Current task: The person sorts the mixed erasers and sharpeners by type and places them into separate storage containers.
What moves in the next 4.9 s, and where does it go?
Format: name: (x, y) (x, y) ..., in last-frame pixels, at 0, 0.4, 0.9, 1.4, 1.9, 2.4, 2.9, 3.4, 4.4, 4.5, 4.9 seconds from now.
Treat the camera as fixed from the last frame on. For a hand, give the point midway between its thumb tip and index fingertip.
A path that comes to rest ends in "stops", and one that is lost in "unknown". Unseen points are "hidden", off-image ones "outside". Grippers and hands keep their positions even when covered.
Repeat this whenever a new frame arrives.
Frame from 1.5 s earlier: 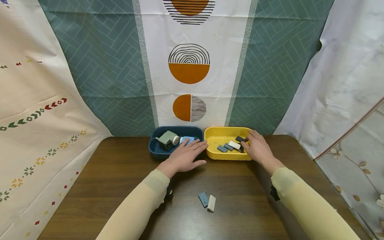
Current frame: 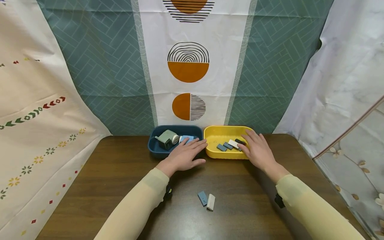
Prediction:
right hand: (239, 141) (235, 145) (232, 150) (228, 157) (224, 164) (219, 171) (215, 181) (211, 189) (211, 200) stops

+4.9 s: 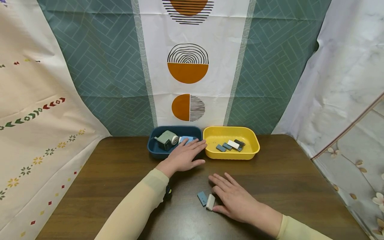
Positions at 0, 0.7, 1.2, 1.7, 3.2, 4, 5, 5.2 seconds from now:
white eraser: (211, 202) (210, 204) (212, 206) (214, 205) (227, 169) (234, 150) (236, 145) (236, 146)
right hand: (211, 203) (210, 203) (214, 208) (216, 207) (230, 172) (237, 153) (239, 147) (239, 147)

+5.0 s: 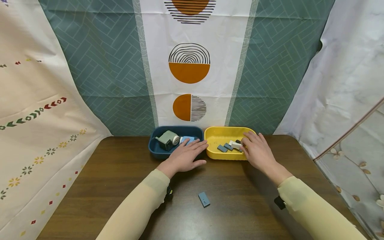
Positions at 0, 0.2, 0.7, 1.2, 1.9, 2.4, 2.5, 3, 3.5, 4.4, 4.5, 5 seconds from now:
right hand: (241, 148) (240, 148) (239, 147) (236, 146) (232, 148) (229, 151) (228, 152) (225, 155) (220, 160) (211, 175) (210, 178) (205, 187)

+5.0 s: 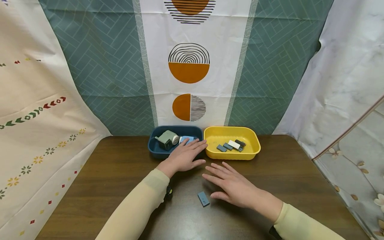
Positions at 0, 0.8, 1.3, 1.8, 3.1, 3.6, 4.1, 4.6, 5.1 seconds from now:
blue-gray eraser: (204, 199) (204, 199) (204, 199) (203, 200) (233, 153) (235, 143) (231, 141) (229, 140) (227, 141)

